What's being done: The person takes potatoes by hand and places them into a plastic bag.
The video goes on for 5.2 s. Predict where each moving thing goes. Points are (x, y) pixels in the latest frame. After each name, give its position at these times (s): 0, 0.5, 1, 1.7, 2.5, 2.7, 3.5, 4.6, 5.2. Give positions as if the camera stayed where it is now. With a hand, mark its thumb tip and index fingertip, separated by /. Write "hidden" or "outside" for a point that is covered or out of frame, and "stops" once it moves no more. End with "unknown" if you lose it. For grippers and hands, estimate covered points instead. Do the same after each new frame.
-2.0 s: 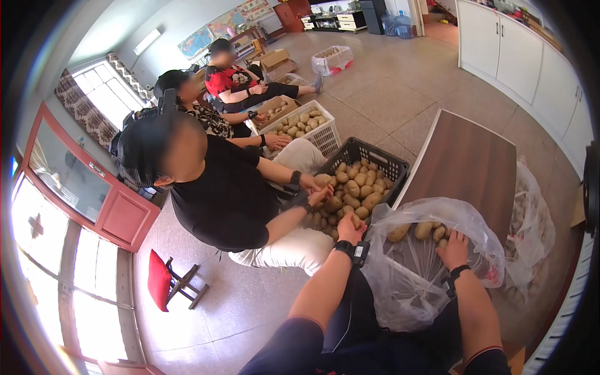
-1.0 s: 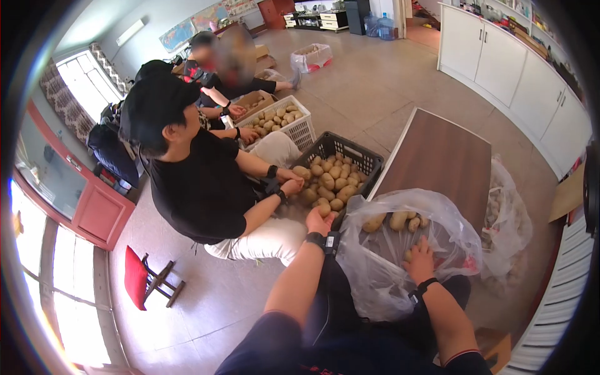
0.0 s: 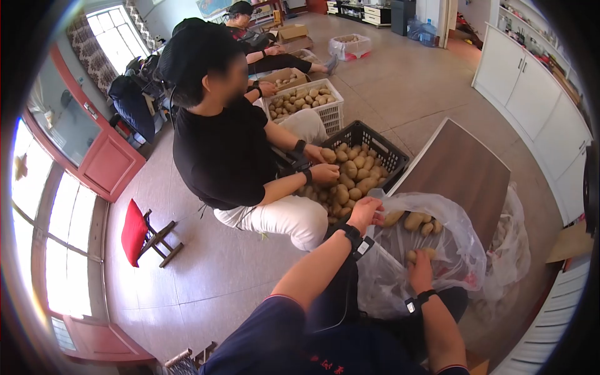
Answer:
small oval potato: (411, 256) (396, 233) (381, 208) hidden hidden hidden hidden hidden hidden
round tan potato: (429, 253) (429, 253) hidden hidden (411, 260) stops
left hand: (379, 198)/(381, 200) (396, 217)/(396, 223) (378, 196)/(381, 197) (358, 203)/(357, 202) (361, 262)/(359, 264) (357, 265)/(354, 267) (355, 280)/(354, 284) (361, 277)/(354, 285) (386, 241)/(386, 252)
right hand: (411, 261)/(416, 249) (402, 229)/(401, 229) (419, 247)/(427, 234) (416, 243)/(419, 241) (418, 245)/(410, 258) (421, 244)/(411, 256) (410, 261)/(411, 265) stops

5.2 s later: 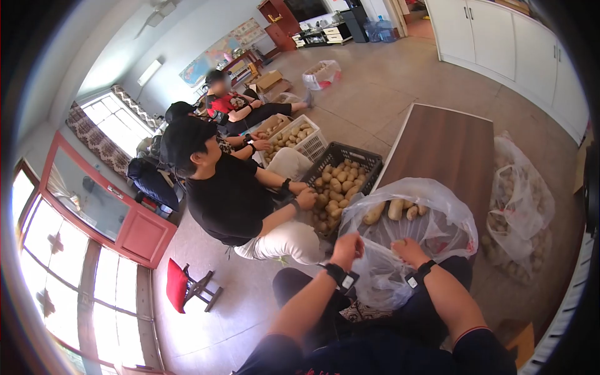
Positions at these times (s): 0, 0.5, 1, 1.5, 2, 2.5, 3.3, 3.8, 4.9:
round tan potato: (399, 244) (395, 244) (398, 243) (398, 243) (391, 244) (368, 257) hidden hidden hidden
small tan potato: (412, 212) (412, 212) (412, 212) (412, 212) (412, 212) (412, 212) (412, 212) (412, 212) (402, 233)
left hand: (356, 232)/(360, 242) (367, 274)/(369, 279) (366, 233)/(368, 230) (348, 218)/(349, 218) (374, 247)/(377, 249) (365, 242)/(371, 246) (306, 209)/(315, 213) (318, 197)/(324, 199) (359, 212)/(359, 216)
right hand: (392, 242)/(398, 246) (390, 244)/(398, 247) (392, 244)/(400, 243) (392, 243)/(400, 246) (387, 246)/(394, 242) (389, 243)/(388, 248) (389, 254)/(392, 251) (390, 258)/(392, 253) (401, 237)/(405, 222)

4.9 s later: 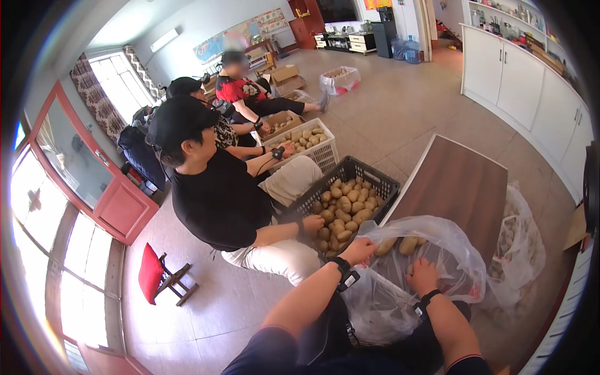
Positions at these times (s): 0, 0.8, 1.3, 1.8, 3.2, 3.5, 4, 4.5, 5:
small tan potato: (411, 270) (400, 272) (393, 273) hidden hidden hidden hidden hidden hidden
small brown potato: (434, 248) (434, 248) (434, 248) hidden (413, 277) (413, 272) (379, 252) (363, 238) (343, 231)
left hand: (376, 245)/(375, 248) (396, 256)/(390, 258) (401, 261)/(397, 265) (388, 243)/(388, 243) (336, 227)/(338, 225) (350, 227)/(353, 228) (374, 236)/(374, 241) (364, 234)/(367, 232) (342, 220)/(346, 221)
right hand: (410, 274)/(417, 261) (411, 274)/(413, 267) (393, 270)/(396, 269) (413, 270)/(418, 262) (410, 279)/(411, 270) (406, 273)/(407, 264) (382, 250)/(381, 251) (393, 260)/(396, 256) (413, 248)/(419, 235)

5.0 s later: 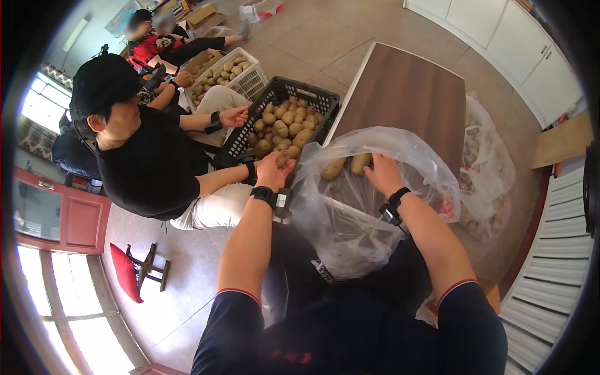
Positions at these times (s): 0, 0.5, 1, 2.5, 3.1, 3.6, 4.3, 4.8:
small brown potato: (282, 160) (276, 159) (270, 161) hidden hidden hidden hidden hidden
large oblong potato: (360, 164) (358, 173) (363, 188) (328, 178) (294, 155) (278, 162) (275, 166) hidden
left hand: (277, 149)/(282, 148) (271, 154)/(268, 150) (266, 158)/(261, 153) (323, 170)/(327, 167) (282, 149)/(286, 147) (270, 157)/(274, 153) (268, 161)/(271, 156) (270, 163)/(270, 159)
right hand: (367, 166)/(372, 151) (360, 184)/(356, 167) (365, 201)/(360, 189) (337, 166)/(330, 174) (372, 160)/(372, 148) (368, 148)/(369, 141) (364, 155)/(363, 148) (362, 154)/(359, 150)

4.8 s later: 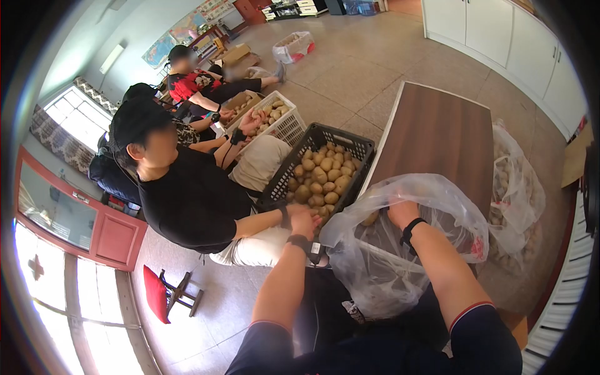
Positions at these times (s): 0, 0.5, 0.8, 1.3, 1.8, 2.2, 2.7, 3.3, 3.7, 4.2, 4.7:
oval tan potato: hidden hidden (407, 221) (394, 234) (368, 242) (362, 238) (323, 209) (309, 212) hidden hidden hidden
round yellowish potato: (424, 235) (424, 235) (424, 235) (424, 235) (424, 235) (424, 235) (419, 238) (413, 242) (406, 241) (375, 236) (354, 225)
left hand: (310, 209)/(309, 205) (299, 201)/(298, 195) (296, 207)/(296, 201) (363, 224)/(365, 225) (360, 215)/(362, 217) (363, 219)/(366, 224) (311, 198)/(316, 200) (302, 206)/(305, 203) (309, 202)/(310, 198) (367, 220)/(366, 221) (355, 209)/(359, 214)
right hand: (395, 200)/(393, 196) (401, 218)/(398, 207) (404, 228)/(399, 219) (392, 241)/(392, 223) (370, 243)/(365, 234) (373, 225)/(370, 242) (416, 237)/(422, 225) (414, 246)/(417, 233) (400, 243)/(409, 234) (378, 228)/(374, 235) (390, 222)/(393, 217)

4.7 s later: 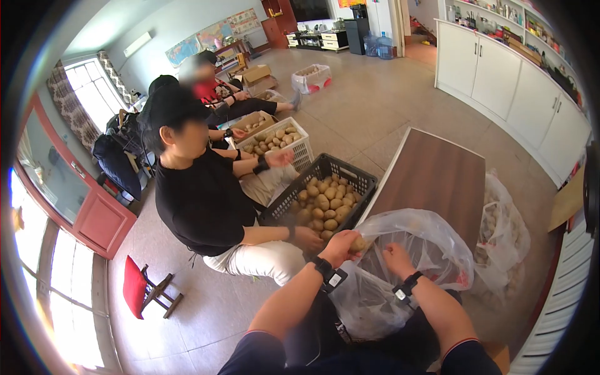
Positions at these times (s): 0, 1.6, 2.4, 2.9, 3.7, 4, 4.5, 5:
round yellowish potato: (357, 244) (313, 232) hidden hidden hidden hidden hidden hidden
long tan potato: hidden hidden hidden hidden (368, 250) (364, 246) (332, 224) (310, 222)
left hand: (358, 230)/(361, 236) (311, 225)/(313, 222) (308, 226)/(307, 222) (318, 217)/(318, 214) (375, 251)/(374, 243) (371, 243)/(370, 240) (326, 213)/(335, 218) (309, 217)/(313, 221)
right hand: (386, 248)/(388, 244) (411, 246)/(410, 238) (403, 263)/(405, 252) (401, 267)/(402, 255) (379, 240)/(369, 256) (377, 241)/(369, 253) (381, 255)/(380, 261) (380, 256)/(381, 253)

